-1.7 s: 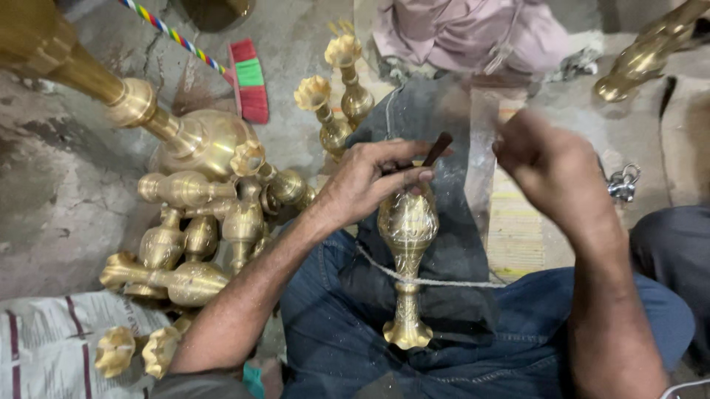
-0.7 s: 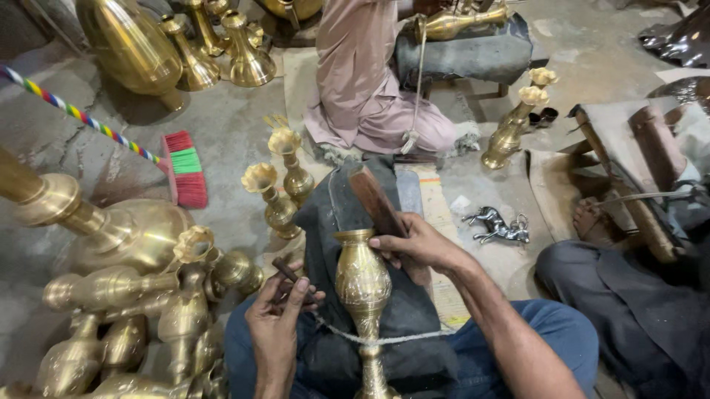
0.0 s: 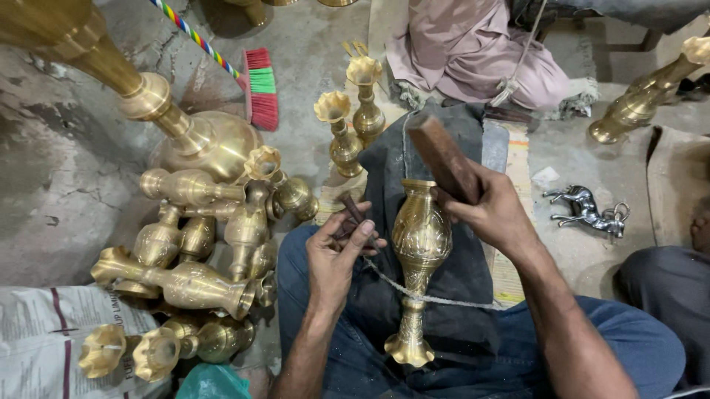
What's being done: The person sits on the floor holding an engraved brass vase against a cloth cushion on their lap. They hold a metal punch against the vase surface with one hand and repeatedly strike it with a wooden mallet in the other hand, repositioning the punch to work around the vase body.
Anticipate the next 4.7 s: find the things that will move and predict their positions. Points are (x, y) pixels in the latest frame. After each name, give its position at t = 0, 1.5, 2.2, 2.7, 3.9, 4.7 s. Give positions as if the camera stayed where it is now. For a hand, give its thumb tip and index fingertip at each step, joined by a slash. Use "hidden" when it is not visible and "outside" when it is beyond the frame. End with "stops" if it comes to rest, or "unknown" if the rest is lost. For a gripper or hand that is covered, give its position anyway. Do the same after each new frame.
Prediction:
dark metal punch: (357, 216) (422, 203) (425, 208) (420, 203) stops
wooden mallet stick: (449, 166) (446, 167) (481, 160) (553, 115) (468, 169) (480, 145)
left hand: (368, 224)/(367, 206) (429, 223)/(423, 188) (432, 224)/(422, 197) (426, 222)/(417, 190) stops
right hand: (439, 199)/(445, 179) (432, 192)/(450, 168) (490, 166)/(494, 133) (504, 148)/(533, 144) (480, 171)/(492, 150) (477, 174)/(498, 155)

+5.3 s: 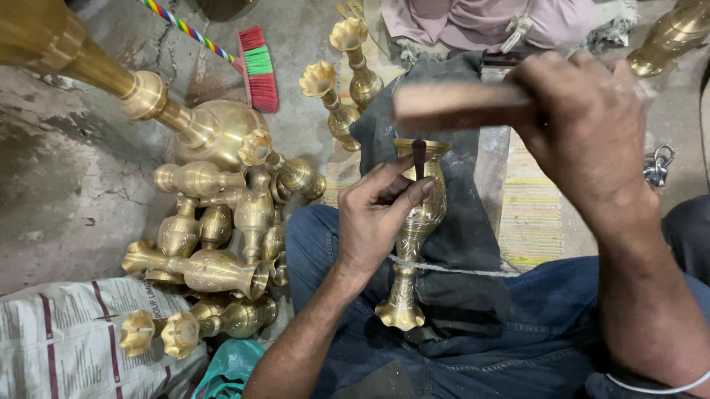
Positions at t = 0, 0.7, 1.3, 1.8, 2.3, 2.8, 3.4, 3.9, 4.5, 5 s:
wooden mallet stick: (488, 105) (481, 123) (476, 127) (477, 125) (480, 104) (490, 107) (490, 95) (492, 74) (479, 100) (480, 91)
right hand: (502, 109)/(523, 90) (495, 135)/(507, 110) (495, 131)/(509, 107) (492, 132)/(499, 108) (489, 131)/(498, 111) (504, 115)/(507, 84) (493, 125)/(506, 103) (490, 130)/(507, 110) (483, 127)/(497, 107) (488, 136)/(497, 105)

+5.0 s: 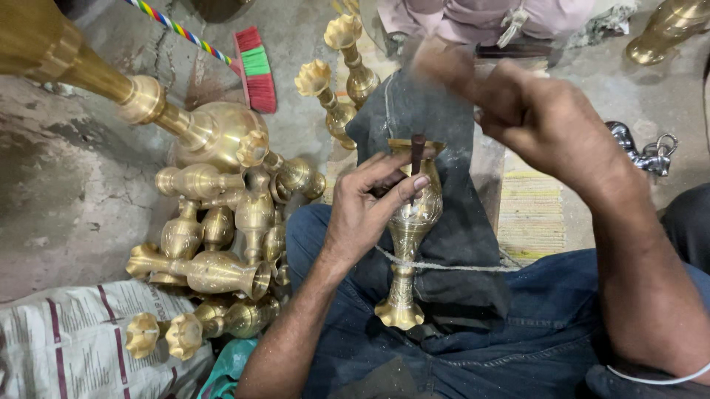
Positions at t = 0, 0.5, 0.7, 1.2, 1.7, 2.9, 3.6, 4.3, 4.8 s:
wooden mallet stick: (477, 84) (502, 64) (480, 113) (480, 112) (490, 81) (479, 97) (492, 78) (479, 101) (485, 92)
left hand: (422, 186)/(424, 154) (421, 179)/(413, 149) (421, 179)/(413, 152) (425, 179)/(418, 150) (424, 183)/(420, 149) (420, 178)/(414, 150) (423, 180)/(420, 148) (417, 175)/(409, 148) (422, 179)/(419, 148)
right hand: (487, 130)/(495, 98) (497, 85)/(517, 70) (492, 117)/(499, 96) (490, 124)/(498, 98) (488, 122)/(494, 101) (493, 116)/(502, 94) (493, 122)/(501, 99) (492, 116)/(500, 85) (494, 120)/(503, 90)

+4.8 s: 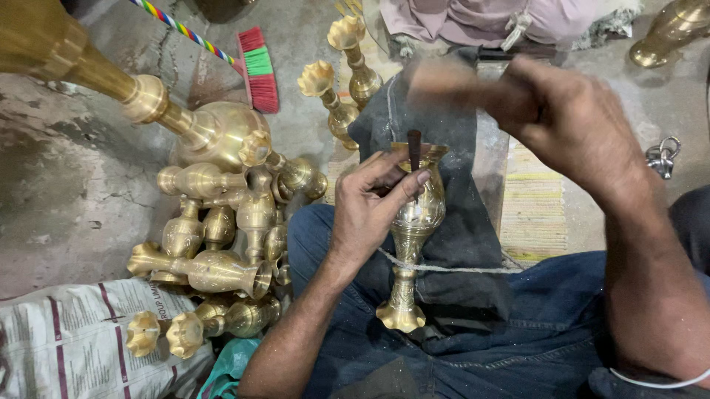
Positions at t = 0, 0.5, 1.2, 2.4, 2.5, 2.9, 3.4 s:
dark metal punch: (415, 157) (416, 158) (412, 156) (413, 154) (396, 148) (379, 145) (424, 165)
wooden mallet stick: (488, 94) (490, 75) (489, 81) (490, 77) (462, 99) (437, 100) (475, 120)
left hand: (424, 180)/(422, 149) (425, 178)/(422, 146) (421, 178)/(416, 147) (419, 175)/(422, 145) (407, 164)/(407, 139) (395, 160)/(392, 136) (425, 189)/(424, 161)
right hand: (497, 122)/(506, 92) (493, 128)/(514, 103) (499, 103)/(515, 79) (477, 130)/(486, 98) (456, 151)/(459, 111) (424, 147)/(425, 102) (490, 141)/(490, 101)

